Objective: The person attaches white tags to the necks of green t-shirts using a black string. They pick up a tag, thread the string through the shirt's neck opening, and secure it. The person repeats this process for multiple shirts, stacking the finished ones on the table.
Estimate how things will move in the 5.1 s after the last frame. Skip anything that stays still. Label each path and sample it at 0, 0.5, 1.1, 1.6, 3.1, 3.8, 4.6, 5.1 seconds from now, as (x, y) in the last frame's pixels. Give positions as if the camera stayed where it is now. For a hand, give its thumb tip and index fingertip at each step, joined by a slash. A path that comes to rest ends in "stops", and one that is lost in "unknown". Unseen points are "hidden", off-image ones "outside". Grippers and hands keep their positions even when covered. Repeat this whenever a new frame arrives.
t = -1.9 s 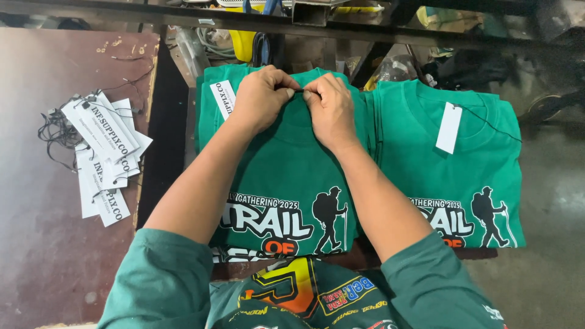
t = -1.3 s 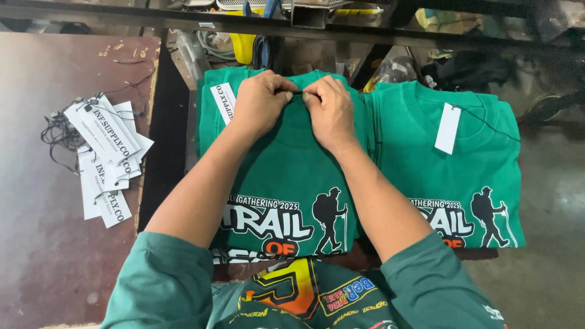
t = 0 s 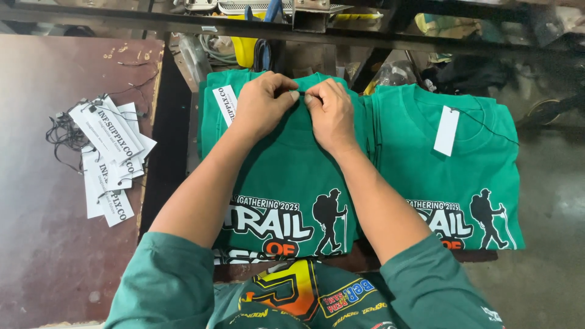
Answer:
left hand: (293, 96)/(295, 89) (297, 105)/(293, 96) (290, 100)/(292, 93) (290, 103)/(292, 94) (272, 75)/(278, 68) (281, 102)/(279, 99) (285, 88)/(282, 92) (287, 87)/(284, 91)

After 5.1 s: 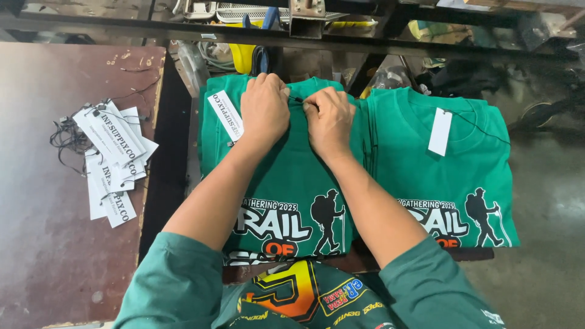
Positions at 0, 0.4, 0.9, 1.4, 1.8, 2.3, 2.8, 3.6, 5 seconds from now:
left hand: (284, 90)/(281, 94) (284, 91)/(280, 94) (284, 92)/(280, 95) (284, 87)/(282, 94) (287, 90)/(287, 99) (289, 90)/(288, 96) (286, 97)/(286, 101) (290, 100)/(289, 99) (289, 97)/(292, 99)

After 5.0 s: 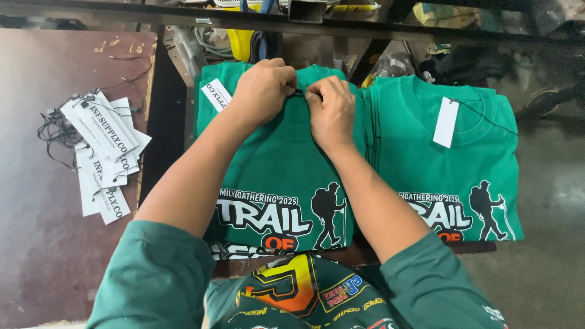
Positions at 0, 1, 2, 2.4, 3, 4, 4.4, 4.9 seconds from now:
white tag with black string: (218, 97) (221, 100) (220, 101) (221, 101) (221, 99) (221, 99) (222, 100) (255, 133)
left hand: (288, 86)/(291, 88) (294, 86)/(289, 87) (293, 84)/(289, 85) (285, 71)/(289, 78) (289, 87)/(289, 86) (290, 90)/(289, 87) (288, 72)/(292, 72) (297, 82)/(298, 76)
right hand: (309, 94)/(311, 99) (311, 91)/(312, 98) (302, 92)/(303, 91) (302, 92)/(303, 92) (302, 92)/(302, 94) (298, 91)/(304, 84) (314, 86)/(313, 87) (378, 97)/(379, 100)

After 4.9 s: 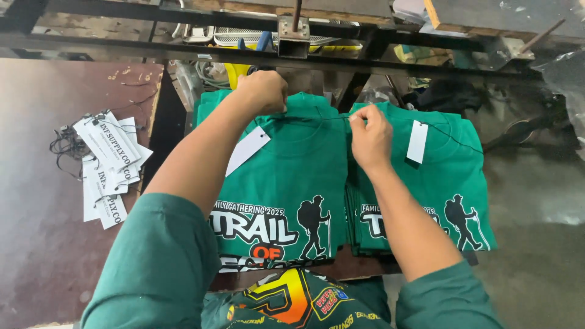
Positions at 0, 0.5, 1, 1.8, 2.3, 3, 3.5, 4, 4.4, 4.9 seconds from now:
green printed t-shirt: (276, 178) (273, 179) (276, 168) (276, 175) (276, 173) (274, 173) (269, 173) (274, 175) (279, 172) (390, 166)
white tag with black string: (246, 150) (280, 121) (286, 135) (283, 135) (283, 135) (283, 135) (283, 135) (283, 135) (283, 135) (353, 124)
left hand: (284, 106)/(285, 101) (278, 101)/(277, 98) (349, 201)/(339, 189) (330, 248)/(329, 235) (309, 228)/(316, 208) (289, 223)/(301, 202) (300, 233)/(311, 209) (310, 246)/(325, 228) (275, 243)/(284, 224) (385, 242)/(386, 222)
right hand: (356, 118)/(356, 121) (382, 125)/(384, 128) (381, 132)/(381, 135) (385, 148)/(387, 142) (357, 156)/(357, 143) (370, 135)/(374, 123) (349, 160)/(358, 133) (333, 145)/(348, 118) (333, 149)/(352, 121) (427, 124)/(450, 84)

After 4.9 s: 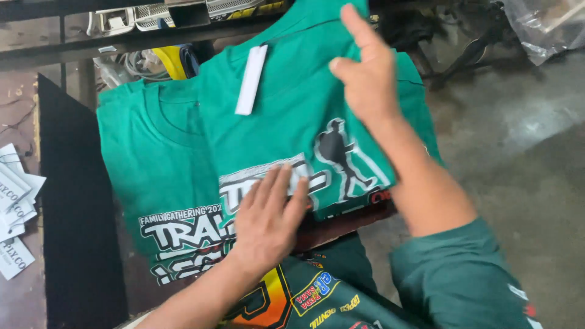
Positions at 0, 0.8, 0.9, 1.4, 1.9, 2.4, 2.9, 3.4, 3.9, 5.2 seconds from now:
green printed t-shirt: (297, 119) (357, 116) (359, 118) (344, 120) (324, 116) stops
white tag with black string: (250, 80) (339, 78) (339, 78) (339, 78) (339, 78) (339, 78) (339, 78) (339, 78) (339, 78) hidden
white tag with black string: outside outside outside outside outside outside outside outside outside (2, 191)
left hand: (310, 201)/(305, 181) (362, 138)/(352, 98) (338, 89)/(321, 50) (323, 110)/(289, 76) (265, 111)/(241, 66) outside outside outside outside outside
right hand: (335, 62)/(347, 10) (402, 76)/(413, 41) (402, 61)/(416, 34) (365, 73)/(365, 54) (313, 105)/(323, 63) (206, 110)/(197, 87) outside outside (7, 155)/outside outside

